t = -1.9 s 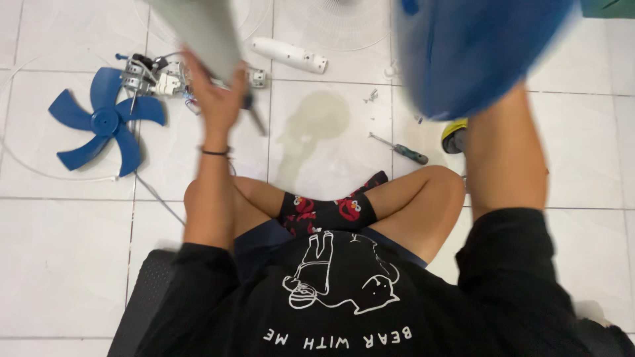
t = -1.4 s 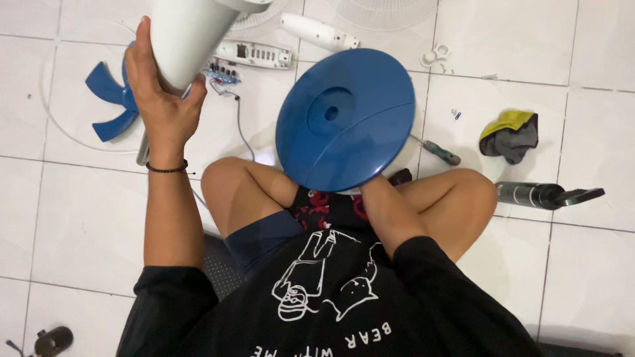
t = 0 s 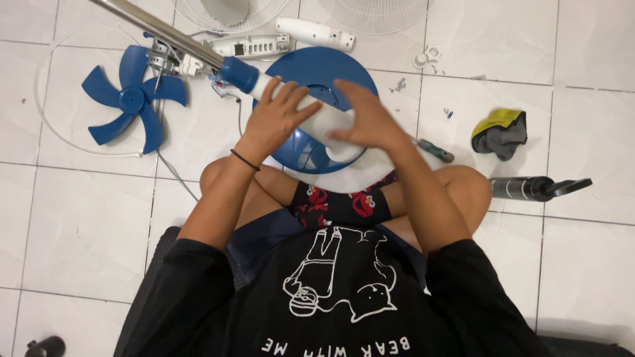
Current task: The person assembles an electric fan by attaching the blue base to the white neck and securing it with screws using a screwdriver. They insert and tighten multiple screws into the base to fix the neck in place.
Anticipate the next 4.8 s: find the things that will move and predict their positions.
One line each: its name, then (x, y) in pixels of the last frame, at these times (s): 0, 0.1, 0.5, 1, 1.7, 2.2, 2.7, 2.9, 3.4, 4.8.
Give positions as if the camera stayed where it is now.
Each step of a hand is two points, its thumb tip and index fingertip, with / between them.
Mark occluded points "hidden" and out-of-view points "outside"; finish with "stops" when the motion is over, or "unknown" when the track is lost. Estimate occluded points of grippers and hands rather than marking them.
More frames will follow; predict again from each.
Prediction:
white fan neck with blue collar and metal pole: (273, 91) (275, 90) (279, 95) (294, 102) (322, 104) (334, 122) (307, 108) (306, 115) (307, 132) (324, 120)
left hand: (296, 112)/(318, 100) (303, 114)/(327, 100) (146, 22)/(112, 6) (286, 35)/(273, 53) (345, 142)/(316, 81) (341, 162)/(343, 129) (309, 127)/(305, 90) (306, 136)/(302, 99) (310, 155)/(308, 119) (331, 142)/(320, 110)
right hand: (332, 134)/(340, 84) (313, 146)/(322, 90) (315, 143)/(325, 103) (272, 125)/(276, 103) (325, 59)/(331, 55) (354, 88)/(331, 52) outside outside/(447, 4) (440, 2)/(426, 41) (339, 78)/(343, 73)

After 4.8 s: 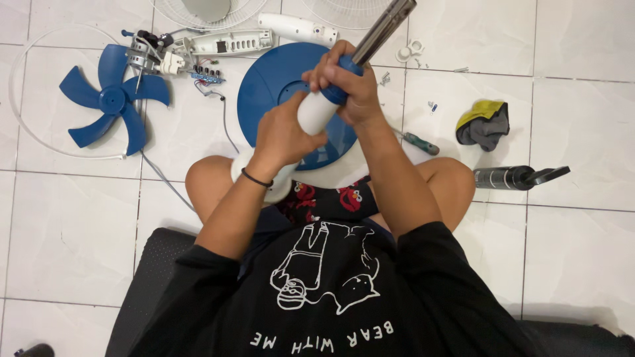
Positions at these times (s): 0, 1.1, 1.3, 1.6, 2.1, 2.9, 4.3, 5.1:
round blue fan base: (301, 105) (301, 105) (301, 105) (301, 105) (301, 105) (313, 99) stops
white fan neck with blue collar and metal pole: (316, 112) (333, 113) (331, 112) (212, 82) (198, 98) (214, 84) (214, 81) (273, 98)
left hand: (323, 134)/(311, 102) (352, 124)/(333, 88) (348, 128)/(330, 96) (207, 71)/(216, 66) (185, 85)/(197, 84) (197, 76)/(215, 65) (205, 76)/(210, 68) (299, 96)/(284, 74)
right hand: (330, 69)/(333, 64) (331, 74)/(342, 68) (359, 86)/(362, 59) (368, 123)/(371, 119) (347, 144)/(364, 140) (342, 115)/(360, 106) (298, 95)/(302, 76) (311, 106)/(314, 106)

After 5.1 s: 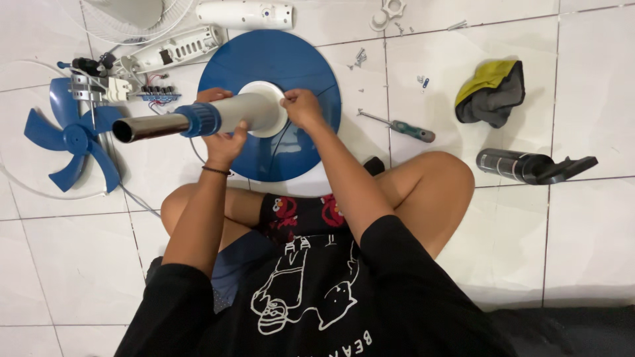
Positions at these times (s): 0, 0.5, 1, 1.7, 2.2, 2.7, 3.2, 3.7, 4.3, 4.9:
round blue fan base: (269, 105) (269, 105) (269, 105) (269, 105) (269, 105) (269, 105) (261, 111) (260, 113) (253, 122) (260, 127)
white fan neck with blue collar and metal pole: (226, 115) (243, 109) (242, 109) (243, 105) (245, 106) (247, 110) (234, 99) (234, 102) (229, 104) (165, 82)
left hand: (247, 121)/(222, 97) (257, 114)/(235, 92) (255, 114)/(235, 92) (257, 111)/(237, 88) (264, 111)/(237, 88) (266, 117)/(247, 90) (274, 128)/(243, 103) (272, 129)/(240, 105) (271, 134)/(235, 106) (258, 133)/(211, 118)
right hand: (280, 101)/(285, 97) (286, 97)/(290, 95) (288, 101)/(290, 100) (287, 102)/(289, 102) (288, 106)/(293, 103) (302, 118)/(318, 107) (313, 97)/(336, 97) (319, 92)/(339, 100) (324, 91)/(337, 97) (325, 105)/(313, 104)

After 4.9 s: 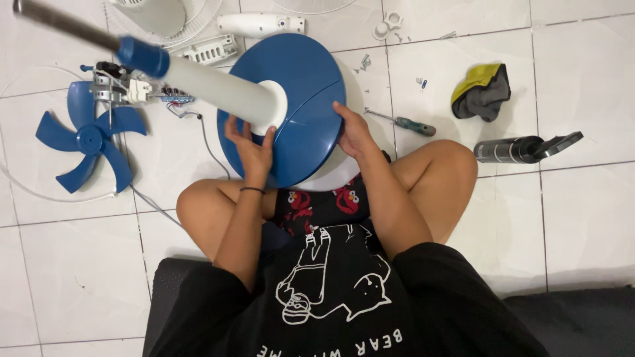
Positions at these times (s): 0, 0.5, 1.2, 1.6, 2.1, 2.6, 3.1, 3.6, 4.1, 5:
round blue fan base: (282, 111) (291, 115) (302, 88) (255, 60) (159, 60) (190, 70) (194, 100) (189, 124) (192, 130) (204, 124)
white fan neck with blue collar and metal pole: (196, 79) (176, 64) (169, 76) (200, 98) hidden hidden hidden hidden hidden hidden
left hand: (274, 129)/(233, 113) (308, 167)/(277, 115) (270, 99)/(262, 104) (282, 88)/(294, 84) (327, 101)/(321, 79) (199, 147)/(206, 129) (219, 135)/(210, 115) (221, 147)/(210, 127) (194, 156)/(182, 138) (230, 148)/(214, 133)
right hand: (335, 103)/(324, 105) (331, 99)/(317, 106) (315, 143)/(303, 120) (294, 166)/(269, 83) (295, 158)/(253, 122) (303, 162)/(263, 122) (327, 214)/(271, 167) (242, 145)/(214, 105) (248, 158)/(229, 127) (245, 160)/(234, 123)

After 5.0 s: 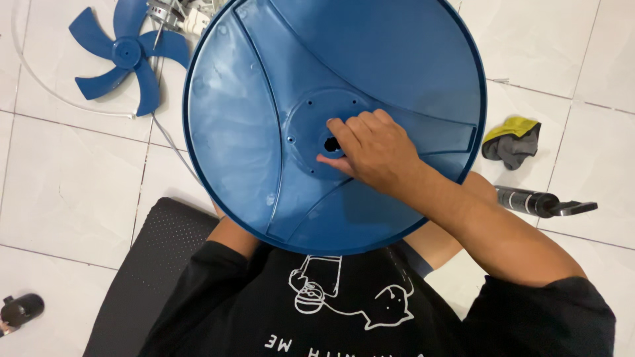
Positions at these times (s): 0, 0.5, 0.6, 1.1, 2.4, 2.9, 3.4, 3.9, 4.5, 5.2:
round blue fan base: (335, 124) (334, 122) (335, 122) (329, 103) (324, 51) (310, 46) (290, 39) (289, 41) (293, 38) (278, 35)
green-handled screwdriver: (464, 164) (464, 164) (464, 164) (464, 164) (464, 164) (464, 164) (464, 164) (461, 150) (456, 149) (461, 153)
left hand: (279, 133)/(268, 113) (284, 133)/(274, 113) (284, 133)/(275, 114) (284, 122)/(274, 103) (327, 48)/(325, 5) (311, 47)/(312, 9) (284, 38)/(284, 4) (283, 37)/(281, 13) (289, 33)/(289, 3) (268, 32)/(258, 2)
right hand: (321, 161)/(332, 123) (317, 155)/(339, 120) (318, 154)/(339, 119) (315, 129)/(337, 93) (511, 63)/(508, 57) (445, 116)/(444, 113) (435, 120)/(436, 115) (422, 148)/(425, 136) (423, 136)/(420, 132) (393, 136)/(392, 131)

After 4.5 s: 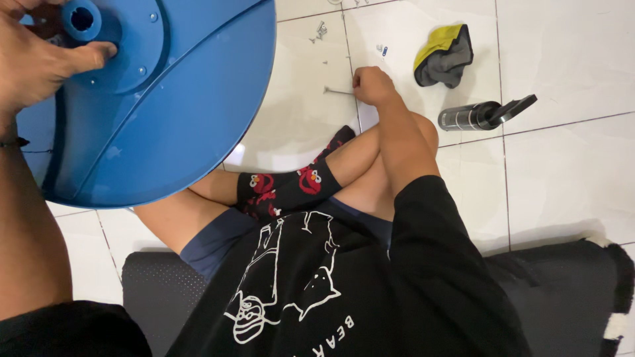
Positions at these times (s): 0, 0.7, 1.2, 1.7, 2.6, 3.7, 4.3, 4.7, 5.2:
green-handled screwdriver: (355, 94) (373, 96) (362, 88) (351, 80) (350, 73) (352, 106) stops
small silver screw: hidden hidden hidden hidden hidden hidden (143, 40) (150, 45) (162, 40)
left hand: (103, 52)/(82, 24) (100, 58)/(75, 35) (102, 54)/(77, 33) (107, 50)/(80, 31) (104, 57)/(78, 22) (114, 64)/(91, 12) (110, 68)/(86, 10) (117, 66)/(91, 9) (120, 64)/(94, 7)
right hand: (360, 93)/(357, 89) (332, 104)/(330, 100) (339, 84)/(333, 79) (365, 92)/(359, 91) (362, 88)/(360, 89) (354, 46)/(351, 48) (143, 29)/(129, 21) (160, 36)/(144, 35) (169, 35)/(153, 35)

